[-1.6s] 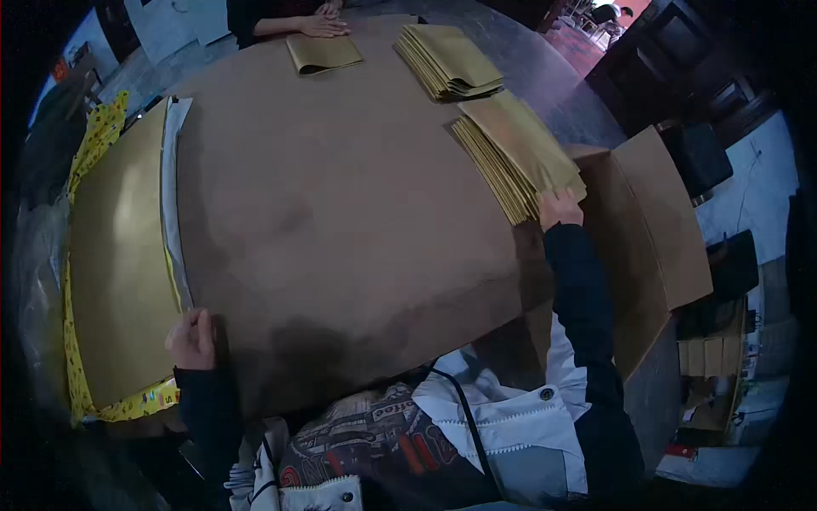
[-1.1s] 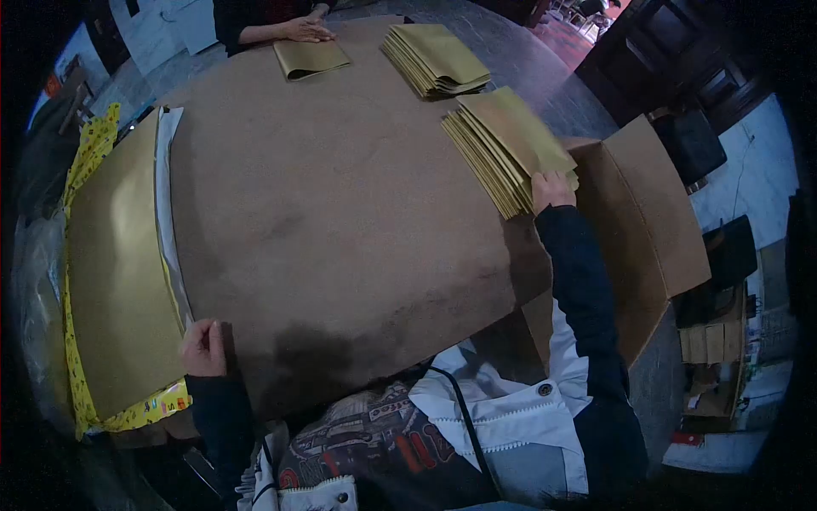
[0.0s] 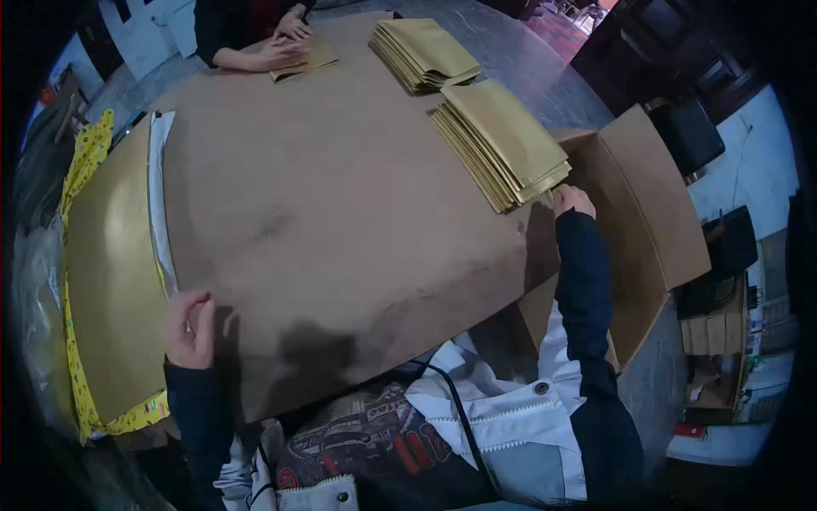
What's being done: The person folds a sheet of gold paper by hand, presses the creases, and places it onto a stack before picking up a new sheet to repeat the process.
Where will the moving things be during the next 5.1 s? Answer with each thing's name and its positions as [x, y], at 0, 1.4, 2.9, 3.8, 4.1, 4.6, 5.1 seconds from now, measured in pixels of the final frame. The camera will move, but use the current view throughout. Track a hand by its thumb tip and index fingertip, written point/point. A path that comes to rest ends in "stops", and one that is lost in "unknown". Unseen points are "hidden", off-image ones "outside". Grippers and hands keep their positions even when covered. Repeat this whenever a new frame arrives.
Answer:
large gold paper sheet: [112, 275] [112, 275] [112, 275] [123, 288] [126, 290] [124, 288] [120, 286]
left hand: [208, 304]/[203, 297] [476, 110]/[457, 111] [170, 372]/[159, 366] [164, 371]/[157, 367] [163, 369]/[162, 368] [157, 369]/[158, 371] [172, 384]/[165, 380]
right hand: [556, 194]/[559, 194] [561, 131]/[565, 135] [305, 238]/[289, 208] [163, 324]/[154, 321] [160, 319]/[155, 316] [158, 329]/[153, 322] [155, 328]/[153, 319]

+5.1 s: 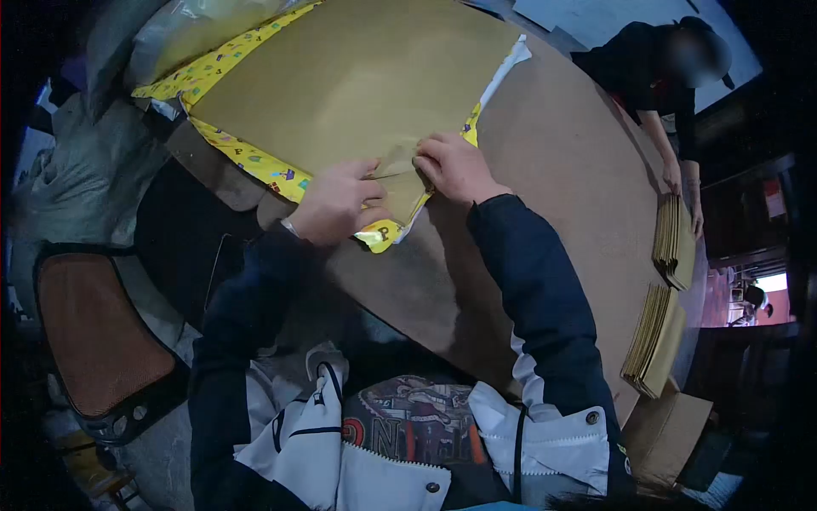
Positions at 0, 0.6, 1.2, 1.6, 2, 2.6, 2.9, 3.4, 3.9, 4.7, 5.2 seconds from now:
left hand: [384, 214]/[378, 201] [382, 190]/[375, 189] [378, 187]/[374, 185] [378, 188]/[372, 187] [377, 187]/[373, 185] [376, 202]/[376, 152] [376, 210]/[378, 149] [396, 202]/[392, 191] [377, 170]/[376, 169] [369, 175]/[369, 172] [370, 172]/[361, 165]
right hand: [420, 160]/[423, 153] [424, 167]/[427, 158] [436, 174]/[426, 159] [409, 205]/[411, 141] [409, 203]/[413, 144] [419, 190]/[419, 142] [421, 196]/[420, 142] [415, 200]/[418, 148] [421, 164]/[423, 156] [422, 174]/[424, 157] [424, 160]/[425, 153]

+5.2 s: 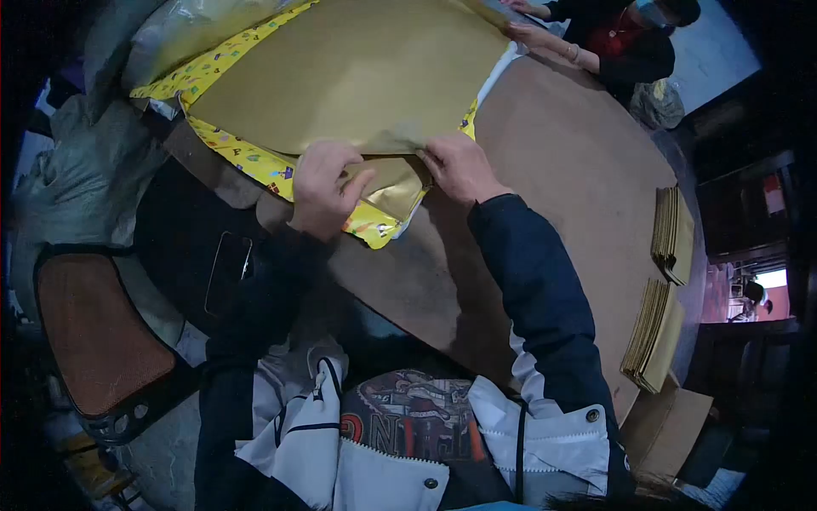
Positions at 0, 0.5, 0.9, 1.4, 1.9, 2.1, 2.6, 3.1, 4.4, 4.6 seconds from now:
large gold paper sheet: [357, 74] [362, 67] [356, 74] [356, 73] [366, 64] [381, 68] [419, 69] [403, 71] [500, 80] [500, 80]
large gold paper sheet: hidden [336, 154] [336, 154] [336, 154] [336, 154] [336, 154] [336, 154] [408, 194] [329, 113] [350, 94]
left hand: [369, 170]/[359, 163] [393, 208]/[392, 195] [353, 149]/[375, 157] [359, 147]/[369, 154] [343, 158]/[350, 156] [332, 167]/[336, 159] [352, 184]/[349, 166] [382, 216]/[380, 195] [383, 181]/[374, 178] [382, 180]/[375, 177]
right hand: [422, 157]/[424, 150] [429, 161]/[427, 150] [430, 168]/[427, 159] [427, 167]/[425, 156] [447, 164]/[443, 151] [494, 162]/[489, 150] [577, 180]/[575, 174] [573, 175]/[574, 168] [434, 213]/[426, 197] [433, 201]/[428, 184]

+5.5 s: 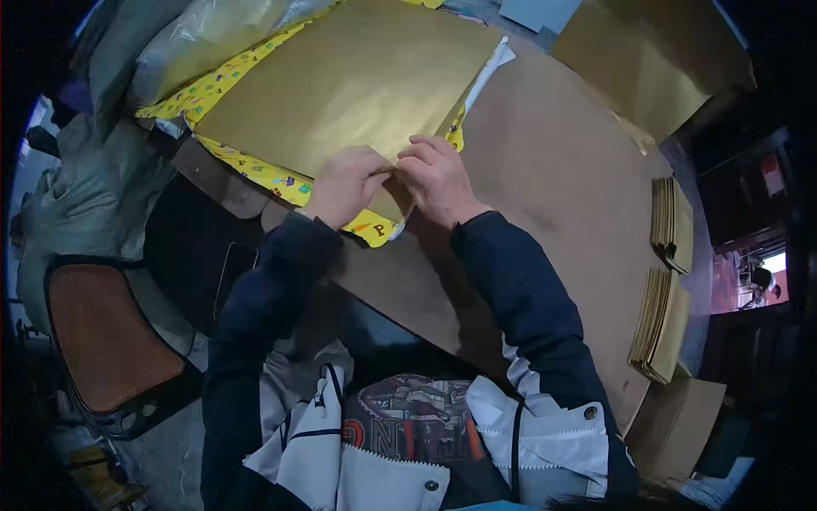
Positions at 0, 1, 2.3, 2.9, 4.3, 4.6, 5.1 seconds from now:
large gold paper sheet: [357, 87] [391, 190] [598, 299] [517, 314] [526, 283] [527, 279] [529, 273]
left hand: [383, 180]/[386, 168] [322, 125]/[311, 107] outside [505, 154]/[502, 158] [464, 160]/[448, 155] [479, 177]/[467, 173] [477, 186]/[463, 177]
right hand: [405, 174]/[402, 164] [505, 177]/[504, 189] [752, 380]/[754, 358] [665, 304]/[661, 314] [609, 340]/[614, 343] [612, 335]/[615, 339] [618, 330]/[620, 336]

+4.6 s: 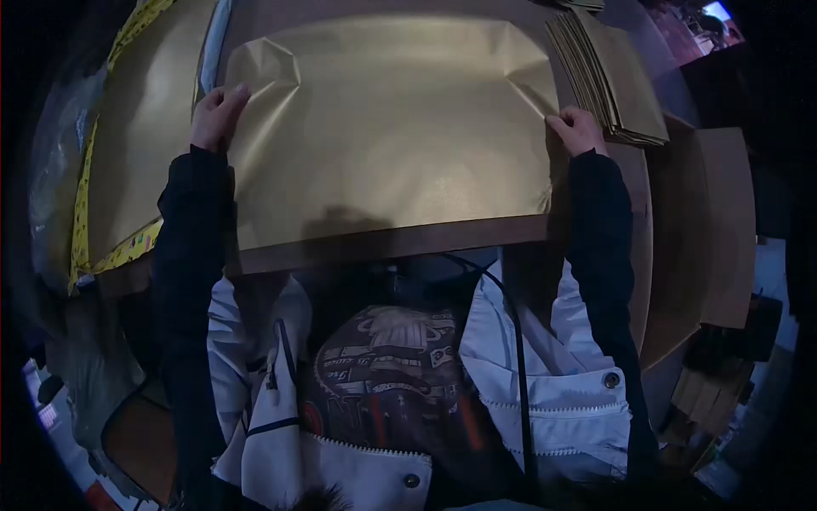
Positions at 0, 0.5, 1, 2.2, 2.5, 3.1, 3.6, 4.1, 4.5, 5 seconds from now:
large gold paper sheet: [389, 128] [387, 121] [380, 124] [388, 124] [410, 128] [403, 123] [388, 126] [380, 122] stops
left hand: [241, 93]/[240, 98] [254, 99]/[244, 103] [254, 113]/[241, 113] stops

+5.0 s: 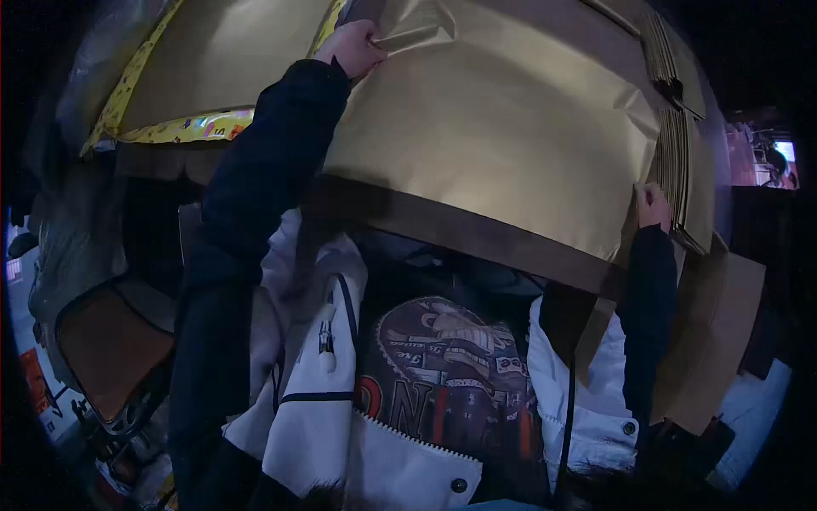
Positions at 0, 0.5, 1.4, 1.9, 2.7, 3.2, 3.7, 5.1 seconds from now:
large gold paper sheet: [498, 121] [526, 136] [532, 123] [522, 118] [516, 120] [512, 117] [516, 118] [504, 115]
left hand: [381, 54]/[369, 37] [411, 69]/[401, 58] [489, 148]/[516, 100] [505, 145]/[527, 97] [440, 20]/outside [431, 19]/outside [454, 22]/outside [426, 18]/outside
right hand: [637, 185]/[643, 190] [634, 184]/[638, 182] [523, 138]/[533, 104] [609, 98]/[627, 90] [498, 49]/[508, 28] [564, 67]/[576, 52] [620, 98]/[634, 92] [579, 112]/[592, 93]

